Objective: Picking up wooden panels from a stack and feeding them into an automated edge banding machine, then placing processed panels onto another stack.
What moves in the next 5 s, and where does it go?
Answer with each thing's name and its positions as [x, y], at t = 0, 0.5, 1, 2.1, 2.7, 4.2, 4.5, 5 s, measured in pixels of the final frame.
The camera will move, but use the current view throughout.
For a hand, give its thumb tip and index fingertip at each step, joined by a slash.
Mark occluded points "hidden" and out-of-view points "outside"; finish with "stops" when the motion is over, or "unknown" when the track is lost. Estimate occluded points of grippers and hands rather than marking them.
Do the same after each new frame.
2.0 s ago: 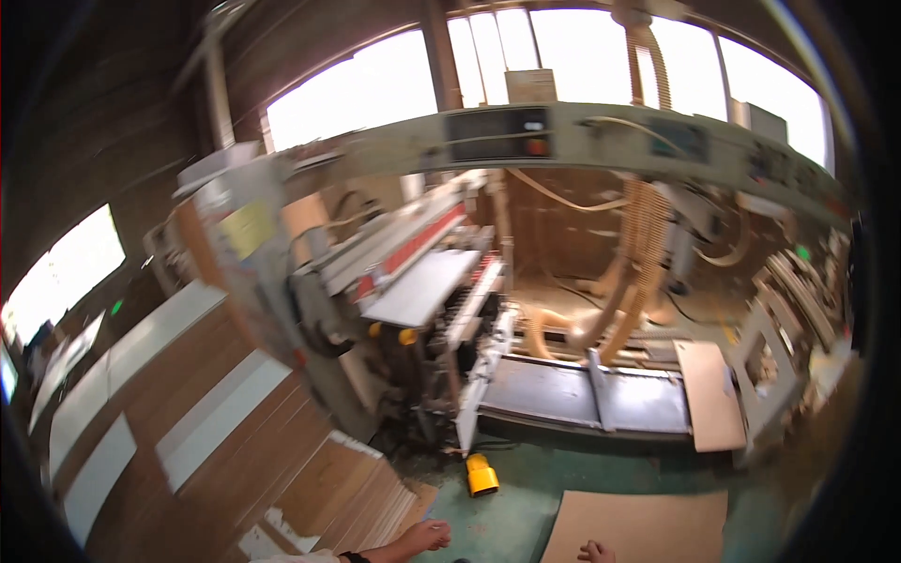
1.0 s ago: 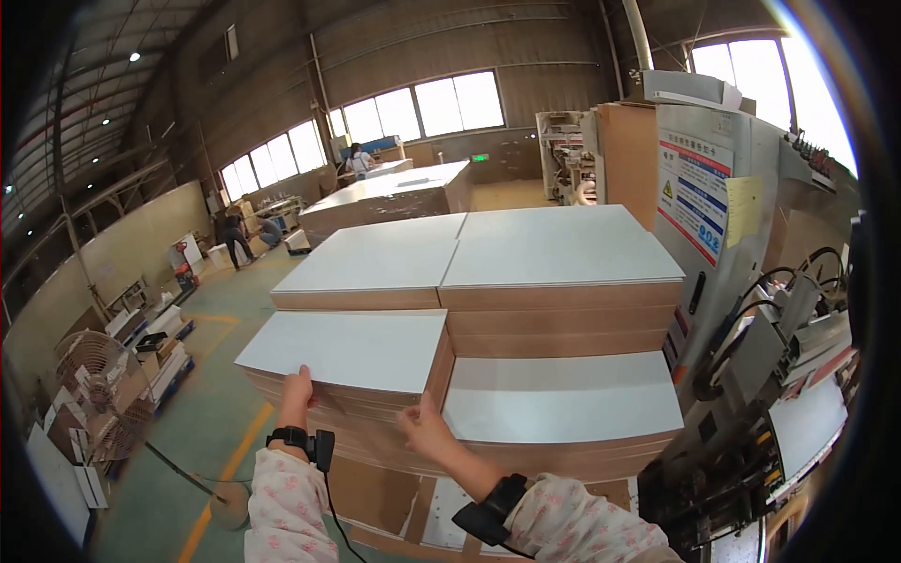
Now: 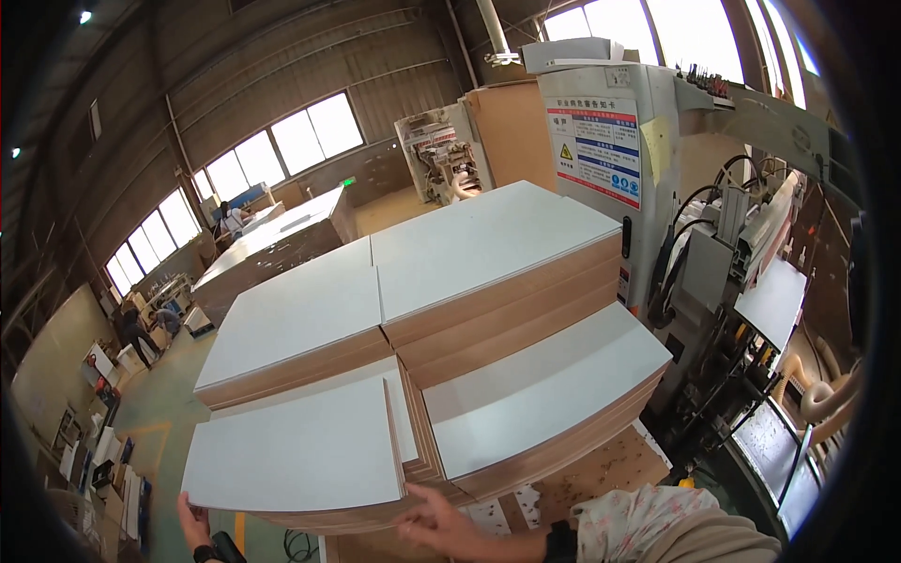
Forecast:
bunch of white laminated wooden panels: [296, 450] [326, 432] [297, 438] [538, 473] [770, 381] [777, 292] stops
right hand: [404, 523]/[420, 472] [387, 492]/[413, 450] [378, 494]/[394, 449] [676, 445]/[642, 438] [813, 378]/[800, 374] [816, 308]/[809, 311] [810, 284]/[805, 284] [801, 312]/[800, 312]

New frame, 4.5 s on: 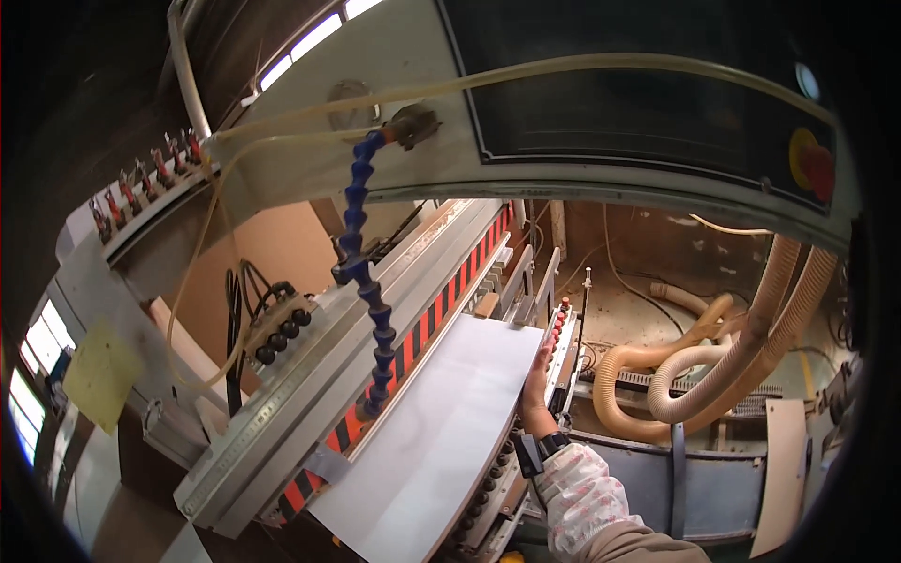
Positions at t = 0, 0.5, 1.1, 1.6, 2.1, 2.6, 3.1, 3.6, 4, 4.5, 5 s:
bunch of white laminated wooden panels: [436, 436] [441, 439] [438, 436] [462, 429] [440, 437] [438, 440] [437, 429] [437, 429] [437, 429] [440, 425] [436, 419]
left hand: outside/[366, 562] [370, 553]/[368, 543] [365, 535]/[376, 525] [382, 532]/[394, 523] [398, 554]/[382, 534] [380, 550]/[379, 533] outside outside [437, 504]/[420, 489] [458, 481]/[433, 468] [440, 476]/[426, 462]
right hand: [552, 346]/[553, 332] [512, 443]/[528, 418] [535, 440]/[524, 420] [513, 442]/[506, 424] [487, 474]/[502, 456] [471, 481]/[497, 466] [479, 487]/[505, 470] [613, 548]/[603, 548] [612, 558]/[601, 558] outside [544, 545]/[535, 543]

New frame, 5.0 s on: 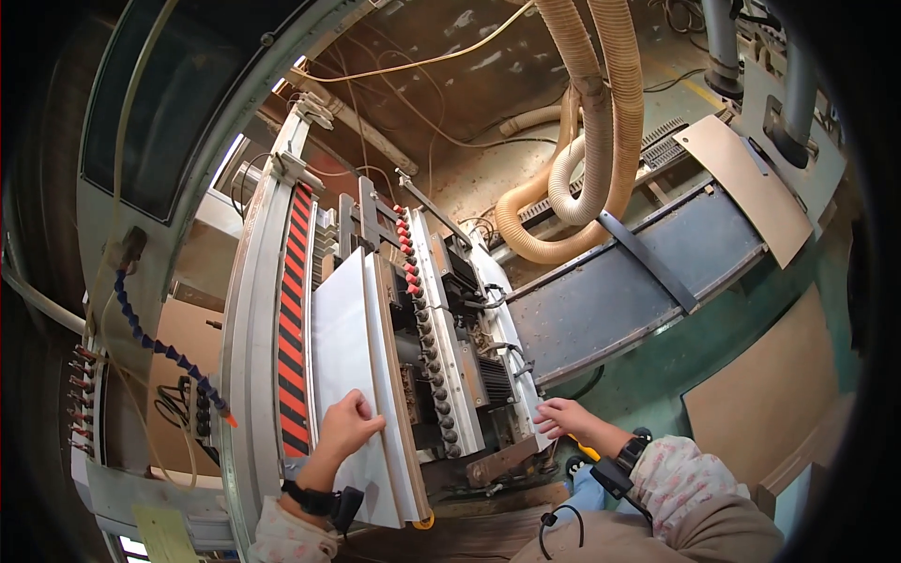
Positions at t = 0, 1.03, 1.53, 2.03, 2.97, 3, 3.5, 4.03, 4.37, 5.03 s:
white laminated wooden panel: hidden hidden [398, 377] [397, 377] [460, 377] [476, 378] [751, 420] hidden [755, 557] [773, 534]
bunch of white laminated wooden panels: [351, 383] [357, 383] [350, 378] [347, 378] [349, 364] [350, 354] hidden hidden hidden hidden
left hand: [379, 421]/[361, 419] [397, 420]/[395, 403] [392, 419]/[389, 410] [400, 426]/[386, 414] [362, 421]/[345, 392] [363, 421]/[346, 394] [443, 404]/[438, 378] [700, 534]/[695, 530] [751, 534]/[747, 518] [766, 489]/[761, 481]
right hand: [540, 408]/[537, 411] [392, 366]/[389, 380] [390, 367]/[391, 382] [388, 368]/[385, 378] [494, 374]/[487, 369] [505, 376]/[499, 371] [728, 462]/[723, 440] unknown

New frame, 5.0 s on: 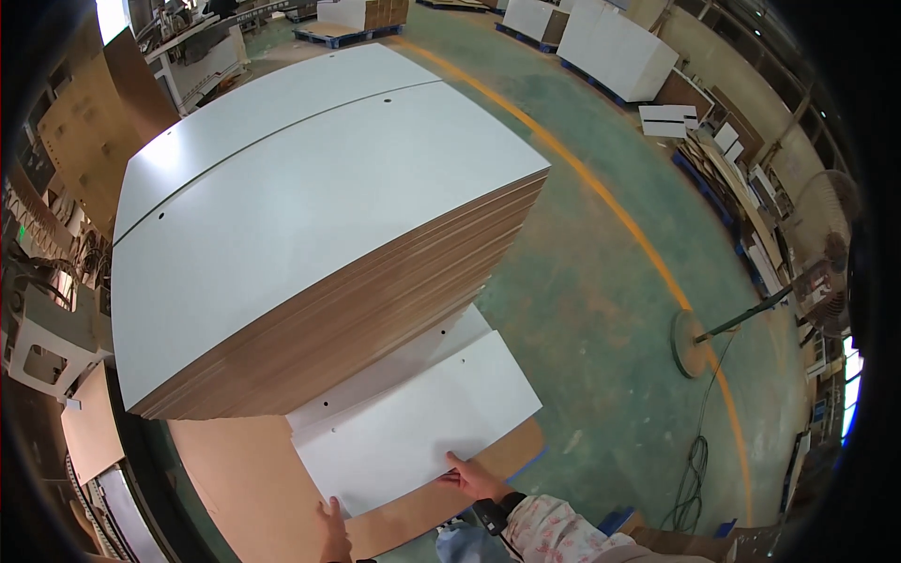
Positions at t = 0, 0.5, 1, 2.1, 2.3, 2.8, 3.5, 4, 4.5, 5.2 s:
white laminated wooden panel: [420, 425] [396, 406] [390, 413] hidden hidden hidden hidden hidden hidden hidden
left hand: [330, 504]/[325, 509] [321, 491]/[328, 490] [325, 502]/[341, 500] unknown
right hand: [445, 456]/[437, 461] [501, 390]/[507, 396] [516, 389]/[513, 374] unknown

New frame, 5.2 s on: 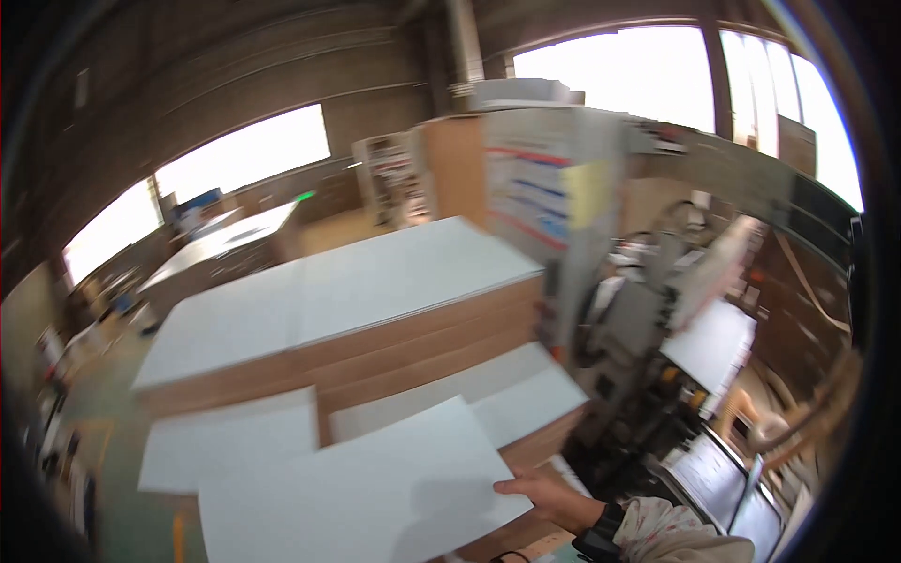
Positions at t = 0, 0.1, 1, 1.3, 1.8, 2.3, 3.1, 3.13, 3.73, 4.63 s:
white laminated wooden panel: [359, 495] [436, 484] [717, 366] [715, 339] [715, 333] [710, 337] stops
left hand: outside/[215, 558] outside [670, 420]/[657, 425] [674, 392]/[671, 394] [681, 379]/[680, 386] [691, 386]/[684, 387] [709, 388]/[695, 373] [707, 388]/[693, 373] [590, 491]/[591, 489] [439, 518]/[415, 517]
right hand: [495, 485]/[482, 477] [554, 480]/[535, 474] [714, 392]/[721, 394] [702, 369]/[717, 370] [716, 356]/[723, 361] [708, 334]/[697, 338] [747, 356]/[741, 353] [746, 358]/[739, 354] [700, 379]/[694, 373] [490, 529]/[475, 517]

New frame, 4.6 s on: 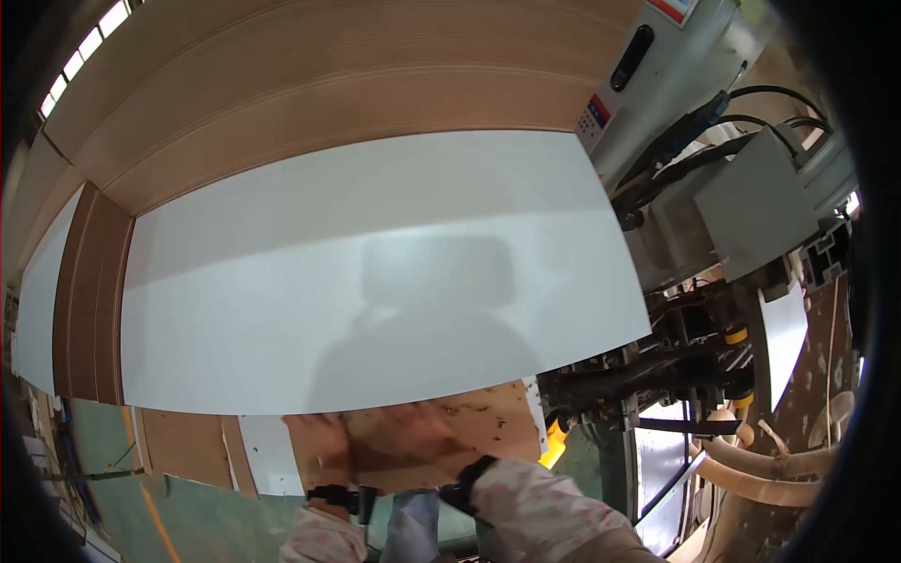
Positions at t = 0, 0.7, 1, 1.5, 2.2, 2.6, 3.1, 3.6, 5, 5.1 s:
white laminated wooden panel: [783, 334] [783, 334] [794, 324] [794, 314] [794, 321] [801, 323] [812, 311] [811, 315] [795, 358] [795, 358]
white laminated wooden panel: hidden hidden hidden hidden [764, 343] [767, 342] [772, 319] [723, 453] [393, 431] [392, 433]
left hand: [325, 403]/[293, 391] [664, 472]/[659, 460] [770, 408]/[771, 395] [777, 373]/[782, 357] [770, 386]/[775, 385] [778, 385]/[786, 377] [810, 345]/[816, 325] [792, 378]/[798, 346] [286, 473]/[253, 455] [281, 462]/[253, 445]
right hand: [398, 434]/[381, 409] [704, 476]/[696, 473] [747, 406]/[738, 396] [752, 377]/[742, 370] [782, 344]/[762, 333] [790, 341]/[766, 329] [786, 335]/[774, 329] [734, 499]/[732, 487] [465, 479]/[464, 480] [546, 416]/[548, 403]

